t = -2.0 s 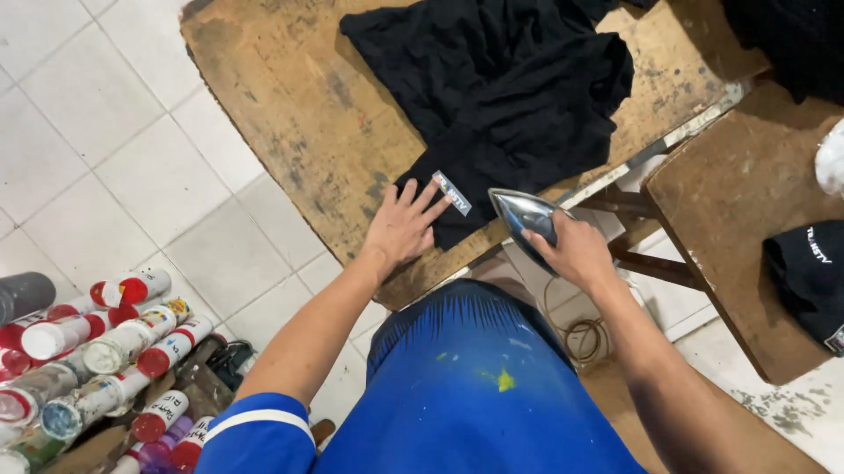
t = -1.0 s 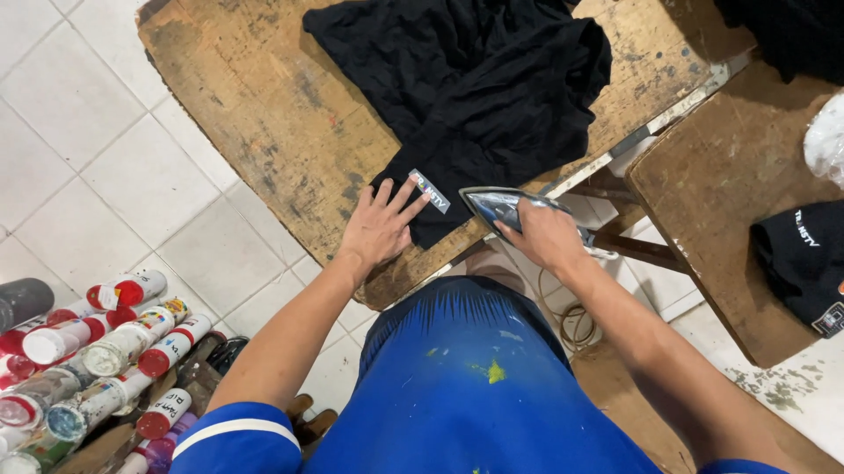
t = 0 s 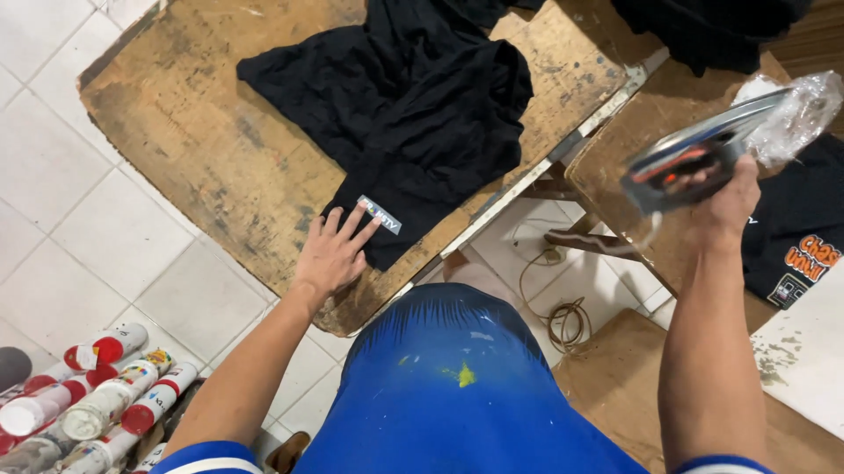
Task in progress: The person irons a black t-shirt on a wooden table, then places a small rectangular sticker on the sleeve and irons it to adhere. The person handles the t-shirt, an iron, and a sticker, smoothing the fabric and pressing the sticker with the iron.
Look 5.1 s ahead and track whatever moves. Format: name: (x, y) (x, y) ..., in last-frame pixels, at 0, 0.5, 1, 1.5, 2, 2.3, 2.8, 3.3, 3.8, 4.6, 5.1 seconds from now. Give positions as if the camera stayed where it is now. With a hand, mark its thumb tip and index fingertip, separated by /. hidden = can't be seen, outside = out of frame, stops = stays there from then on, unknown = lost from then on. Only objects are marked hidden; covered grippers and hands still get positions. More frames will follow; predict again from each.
silver and grey clothes iron: (696, 155) (680, 174) (678, 175) (678, 175) (678, 175) (678, 175) (678, 175) (681, 173) (698, 152) (704, 126) (709, 124)
right hand: (739, 155)/(719, 164) (692, 202)/(690, 192) (532, 228)/(548, 208) (415, 259)/(412, 208) (416, 262)/(412, 209) (414, 264)/(410, 213) (434, 255)/(430, 217) (651, 189)/(699, 204) (681, 165)/(704, 177) (680, 133)/(725, 149) (685, 131)/(722, 144)

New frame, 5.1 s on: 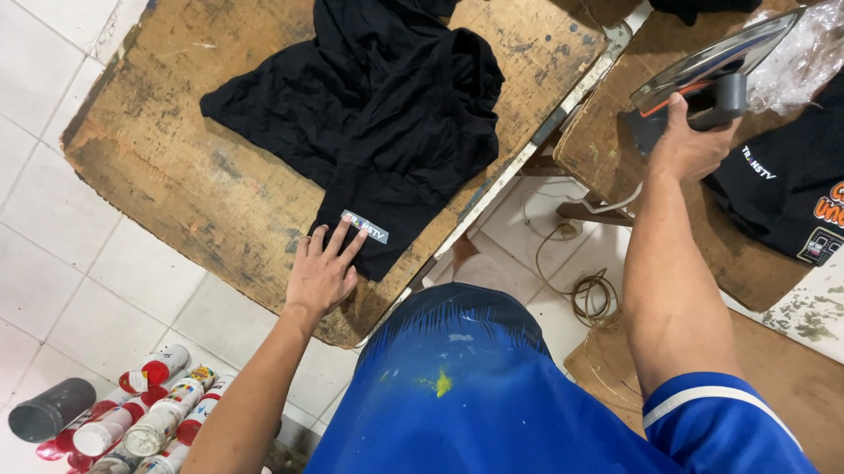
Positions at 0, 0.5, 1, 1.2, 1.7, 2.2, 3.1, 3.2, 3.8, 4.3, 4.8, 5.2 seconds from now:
silver and grey clothes iron: (705, 83) (705, 84) (686, 123) (682, 135) (679, 145) (684, 145) (684, 145) (684, 145) (686, 137) (495, 223) (428, 251) (424, 248)
right hand: (677, 96)/(720, 105) (668, 106)/(740, 117) (668, 150)/(709, 143) (658, 156)/(676, 156) (650, 166)/(673, 165) outside/(791, 76) (843, 79)/(832, 56) (796, 150)/(799, 101) (676, 160)/(694, 153) (492, 242)/(522, 238) (413, 270)/(441, 265) (409, 268)/(436, 260)

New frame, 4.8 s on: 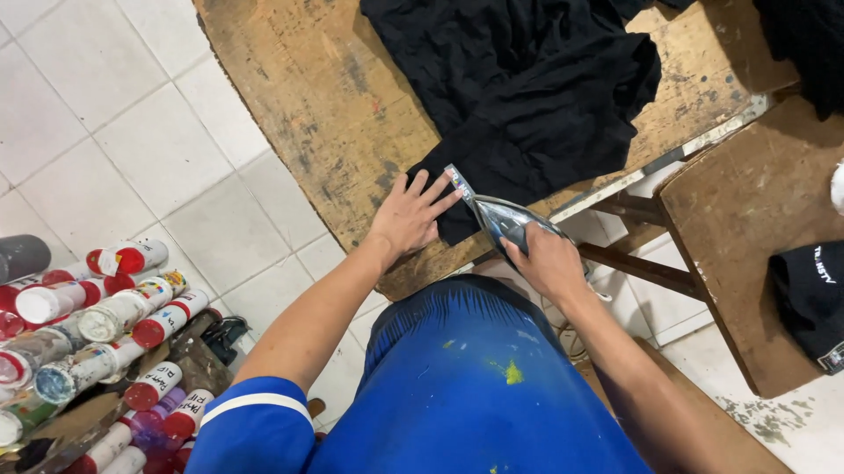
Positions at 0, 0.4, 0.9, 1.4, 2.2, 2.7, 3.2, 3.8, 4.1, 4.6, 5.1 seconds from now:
silver and grey clothes iron: (516, 232) (512, 227) (514, 231) (513, 231) (491, 218) (488, 218) (477, 205) stops
left hand: (434, 224)/(460, 192) (434, 224)/(460, 192) (434, 224)/(458, 193) (434, 220)/(451, 184) (426, 209)/(442, 168) (425, 209)/(442, 171) (402, 206)/(405, 172) (399, 206)/(386, 170) stops
right hand: (505, 243)/(531, 248) (502, 240)/(526, 242) (504, 241)/(530, 243) (510, 246)/(534, 246) (478, 227)/(504, 230) (481, 230)/(506, 230) (465, 212)/(491, 213) (466, 211)/(494, 206) stops

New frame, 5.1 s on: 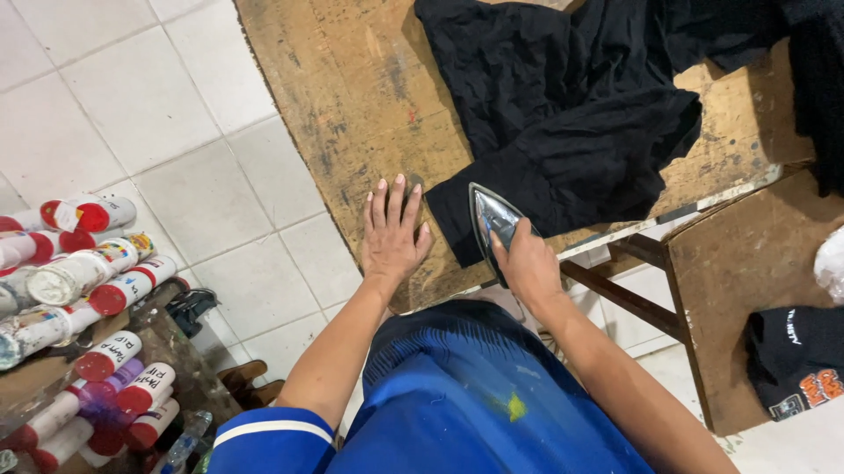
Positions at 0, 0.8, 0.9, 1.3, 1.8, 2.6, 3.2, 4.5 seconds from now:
silver and grey clothes iron: (501, 229) (577, 304) (574, 297) (511, 245) (495, 231) (677, 335) (841, 300) (791, 317)
left hand: (425, 225)/(420, 186) (430, 236)/(420, 195) (430, 235)/(420, 194) (430, 236)/(418, 194) (428, 233)/(417, 192) (439, 250)/(430, 214) (476, 248)/(446, 228) (456, 237)/(439, 224)
right hand: (492, 240)/(521, 236) (576, 305)/(585, 324) (577, 299)/(585, 318) (503, 253)/(525, 262) (490, 234)/(513, 243) (726, 339)/(700, 351) outside/(831, 324) (633, 161)/(647, 146)

